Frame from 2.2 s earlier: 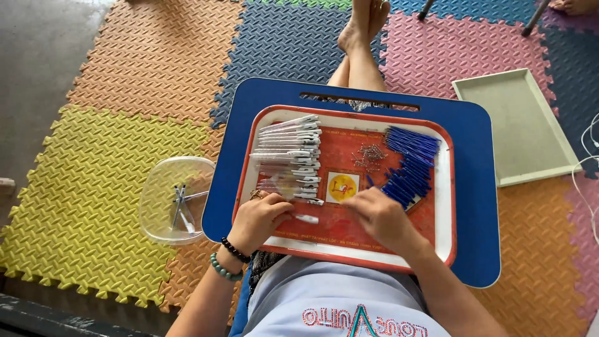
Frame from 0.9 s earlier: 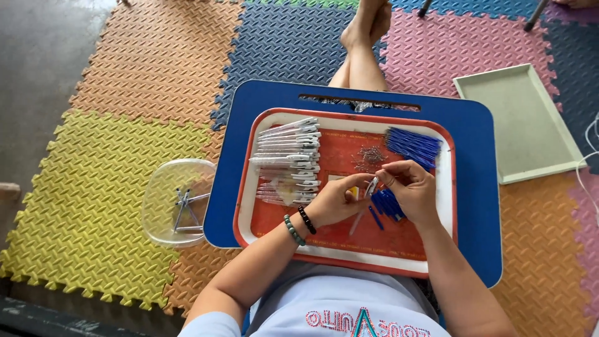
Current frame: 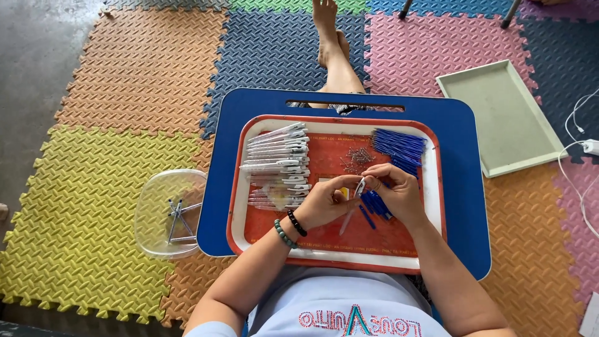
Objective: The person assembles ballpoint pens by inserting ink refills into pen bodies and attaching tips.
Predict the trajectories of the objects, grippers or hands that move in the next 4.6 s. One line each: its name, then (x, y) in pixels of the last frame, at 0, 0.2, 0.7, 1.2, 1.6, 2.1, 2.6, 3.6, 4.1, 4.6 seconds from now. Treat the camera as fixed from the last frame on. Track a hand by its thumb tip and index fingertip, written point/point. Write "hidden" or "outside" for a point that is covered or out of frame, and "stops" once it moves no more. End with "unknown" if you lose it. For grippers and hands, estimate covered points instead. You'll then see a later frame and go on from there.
white and clear pen body: (353, 204) (353, 207) (350, 197) (342, 192) (341, 190) (340, 192) (345, 198) (342, 190) (348, 198) (352, 203)
blue pen plunger: hidden hidden hidden hidden hidden hidden hidden (360, 159) (376, 165) (377, 167)
left hand: (357, 203)/(360, 176) (357, 203)/(361, 179) (352, 195)/(355, 168) (346, 186)/(340, 154) (346, 184)/(343, 156) (343, 182)/(344, 158) (353, 194)/(359, 171) (346, 185)/(343, 151) (352, 192)/(354, 161) (353, 199)/(360, 169)
right hand: (365, 178)/(366, 175) (366, 178)/(367, 177) (394, 156)/(394, 148) (408, 152)/(409, 149) (404, 156)/(405, 155) (383, 161)/(381, 162) (375, 148)/(391, 120) (361, 165)/(365, 160) (371, 170)/(378, 165) (370, 168)/(375, 165)

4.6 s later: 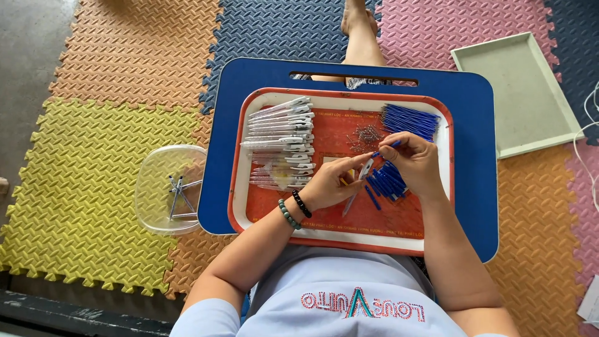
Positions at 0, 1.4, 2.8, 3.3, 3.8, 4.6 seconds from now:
white and clear pen body: (358, 185) (358, 182) (361, 172) (359, 171) (359, 173) (348, 163)
blue pen plunger: (387, 149) (381, 140) (384, 143) (380, 144) (381, 146) (357, 128)
left hand: (360, 181)/(369, 151) (362, 179)/(367, 156) (361, 175)/(365, 165) (358, 172)/(363, 163) (362, 173)/(366, 166) (351, 164)/(348, 137)
right hand: (379, 149)/(384, 147) (378, 145)/(385, 124) (391, 134)/(385, 129) (384, 136)/(376, 139) (385, 139)/(375, 141) (368, 154)/(370, 151)

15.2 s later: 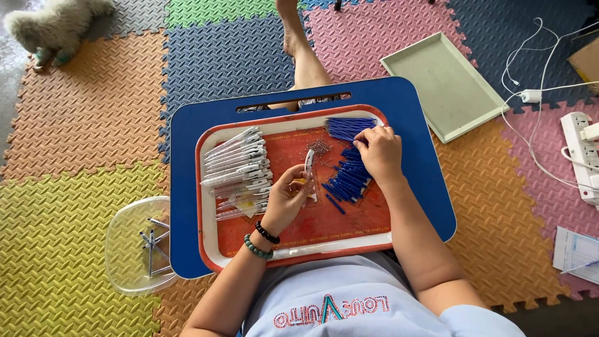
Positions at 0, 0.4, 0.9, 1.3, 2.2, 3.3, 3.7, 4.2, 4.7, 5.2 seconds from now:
white and clear pen body: (306, 177) (303, 178) (310, 189) (314, 195) (317, 199) (316, 199) (311, 195) stops
thin blue ink refill: hidden (353, 132) (335, 148) (337, 148) (340, 151) (324, 168) hidden hidden hidden hidden
left hand: (310, 182)/(307, 165) (300, 175)/(302, 165) (311, 187)/(304, 155) (314, 195)/(313, 160) (314, 202)/(319, 166) (316, 201)/(318, 167) (311, 195)/(308, 159) (308, 192)/(303, 158) (307, 194)/(304, 158) (314, 189)/(306, 158)
right hand: (355, 142)/(357, 140) (350, 133)/(354, 133) (342, 137)/(345, 137) (342, 137)/(342, 131) (346, 136)/(348, 123) (320, 162)/(321, 160) (317, 168)/(316, 160) (336, 173)/(338, 168) (328, 167)/(328, 161) (319, 169)/(320, 161)

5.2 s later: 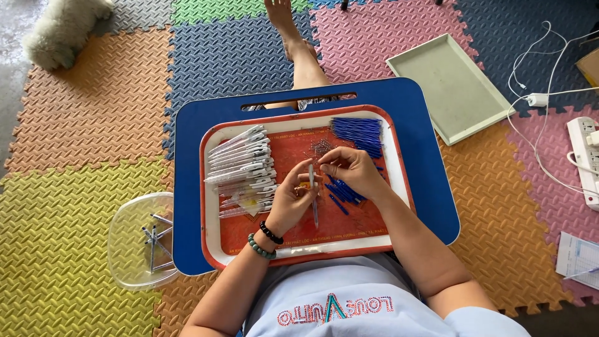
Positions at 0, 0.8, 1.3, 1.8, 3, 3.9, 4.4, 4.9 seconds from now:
blue pen plunger: (323, 169) (319, 171) (329, 156) (326, 162) (330, 157) (329, 159) (328, 157) (318, 153)
left hand: (317, 187)/(310, 156) (314, 183)/(306, 156) (324, 192)/(322, 166) (325, 193)/(324, 168) (317, 190)/(321, 176) (315, 189)/(320, 179) (317, 187)/(322, 177) (312, 186)/(313, 173)
right hand: (322, 167)/(323, 160) (321, 169)/(323, 157) (330, 152)/(335, 143) (326, 158)/(330, 151) (332, 149)/(331, 149) (330, 154)/(327, 154) (330, 153)/(328, 154) (330, 161)/(331, 159)

